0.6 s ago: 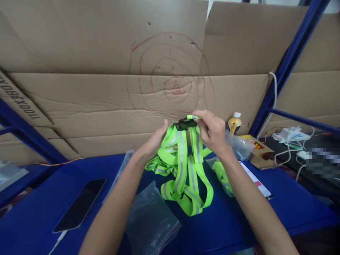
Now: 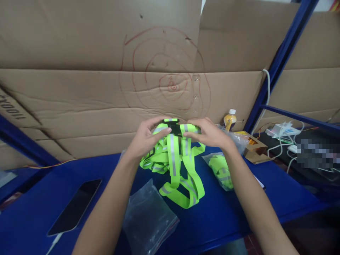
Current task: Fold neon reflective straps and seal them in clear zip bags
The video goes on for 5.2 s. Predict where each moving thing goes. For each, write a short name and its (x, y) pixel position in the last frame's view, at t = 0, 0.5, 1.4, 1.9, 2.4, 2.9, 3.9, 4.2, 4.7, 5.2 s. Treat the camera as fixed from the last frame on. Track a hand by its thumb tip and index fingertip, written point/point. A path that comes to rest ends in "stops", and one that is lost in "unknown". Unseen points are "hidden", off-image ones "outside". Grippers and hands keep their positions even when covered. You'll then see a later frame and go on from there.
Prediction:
neon reflective strap harness: (179, 157) (185, 147) (176, 141) (180, 137) (173, 136) (180, 135) (173, 138) (174, 133) (182, 134) (174, 133)
left hand: (175, 131)/(174, 123) (178, 132)/(176, 123) (179, 134)/(176, 123) (179, 126)/(179, 122) (172, 129)/(168, 121) (180, 137)/(180, 125) (174, 123)/(171, 121) (182, 141)/(181, 122) (167, 116)/(183, 125) (178, 133)/(176, 121)
right hand: (181, 134)/(183, 131) (185, 139)/(174, 117) (185, 140)/(177, 118) (191, 127)/(184, 122) (182, 134)/(172, 121) (185, 141)/(188, 135) (184, 137)/(167, 124) (180, 142)/(176, 119) (182, 138)/(178, 125) (183, 142)/(172, 121)

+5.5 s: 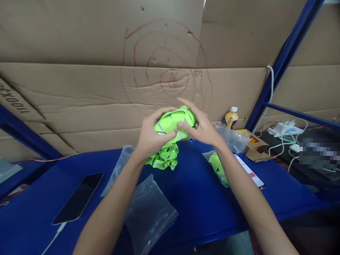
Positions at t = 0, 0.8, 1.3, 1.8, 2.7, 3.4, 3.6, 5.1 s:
neon reflective strap harness: (174, 123) (183, 129) (182, 125) (175, 128) (177, 129) (190, 120) (190, 120) (185, 125)
clear zip bag: (150, 214) (150, 214) (150, 214) (150, 214) (150, 214) (150, 214) (157, 208) (172, 131)
left hand: (181, 129)/(178, 112) (189, 135)/(186, 118) (174, 109)/(183, 115) (170, 117)/(166, 129) (168, 118)/(177, 116) (145, 243)/(169, 184) (151, 246)/(179, 195) (191, 144)/(171, 118)
right hand: (177, 124)/(178, 102) (188, 108)/(180, 116) (180, 114)/(191, 115) (177, 113)/(181, 119) (175, 116)/(174, 118) (200, 102)/(192, 111) (200, 103)/(193, 111) (184, 109)/(187, 119)

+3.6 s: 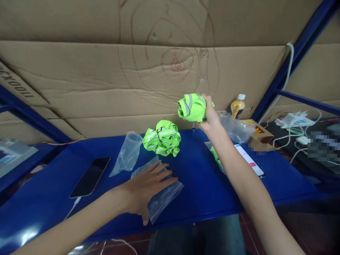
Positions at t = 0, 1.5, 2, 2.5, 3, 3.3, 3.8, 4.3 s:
neon reflective strap harness: (193, 108) (188, 112) (185, 114) (186, 121) (182, 118) (182, 123) (183, 123) (176, 129)
clear zip bag: (159, 190) (174, 118) (170, 117) (174, 126) (159, 124) (174, 128) (178, 129) (178, 131)
left hand: (154, 220)/(180, 180) (193, 132)/(173, 105) (185, 129)/(170, 107) (187, 137)/(181, 113) (188, 127)/(172, 102) (189, 136)/(176, 104) (190, 135)/(178, 106) (189, 134)/(180, 108)
right hand: (204, 89)/(197, 99) (186, 95)/(189, 106) (180, 113)/(188, 107) (179, 122)/(179, 117) (174, 107)/(180, 111) (177, 115)/(182, 121) (180, 120)/(179, 116) (179, 127)/(192, 129)

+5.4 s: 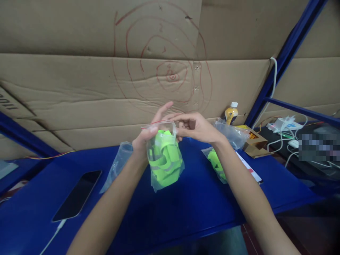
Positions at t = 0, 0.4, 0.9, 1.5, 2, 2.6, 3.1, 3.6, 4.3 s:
neon reflective strap harness: (165, 158) (186, 139) (174, 143) (175, 141) (179, 146) (177, 151) (174, 151) (177, 168) (179, 169)
clear zip bag: (165, 155) (184, 137) (171, 140) (172, 138) (178, 142) (176, 147) (173, 148) (177, 164) (179, 166)
left hand: (162, 124)/(172, 103) (176, 125)/(181, 115) (175, 120)/(171, 122) (167, 117)/(169, 118) (173, 120)/(173, 125) (174, 122)/(171, 131) (171, 123)/(168, 128) (175, 144)/(173, 144) (176, 149)/(174, 148)
right hand: (173, 134)/(166, 125) (181, 118)/(185, 115) (178, 125)/(181, 124) (183, 116)/(185, 121) (173, 125)/(182, 125) (174, 129)/(182, 132) (178, 120)/(181, 123) (180, 145)/(184, 145) (185, 147)/(189, 148)

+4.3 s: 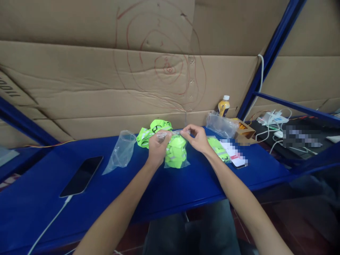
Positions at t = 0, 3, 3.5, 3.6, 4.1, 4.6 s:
neon reflective strap harness: (175, 152) (193, 150) (194, 151) (194, 150) (194, 146) (188, 142)
clear zip bag: (175, 149) (193, 148) (194, 150) (194, 148) (194, 145) (188, 141)
clear zip bag: (222, 125) (222, 125) (222, 125) (222, 125) (219, 124) (199, 110)
left hand: (172, 134)/(170, 134) (188, 148)/(177, 135) (189, 149)/(179, 135) (191, 149)/(181, 136) (197, 155)/(193, 143) (175, 139)/(168, 126)

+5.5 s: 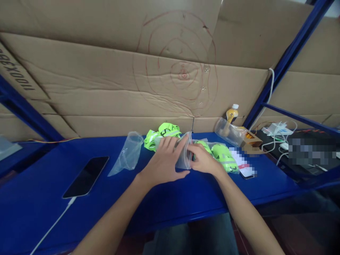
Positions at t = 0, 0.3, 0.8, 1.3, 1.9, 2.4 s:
left hand: (186, 167)/(189, 134) (188, 169)/(188, 132) (181, 158)/(181, 134) (188, 162)/(191, 140) (187, 158)/(192, 139) (185, 163)/(187, 145)
right hand: (188, 159)/(181, 158) (187, 160)/(176, 155) (200, 155)/(190, 150) (189, 158)/(186, 155) (184, 162)/(180, 153) (184, 164)/(184, 169)

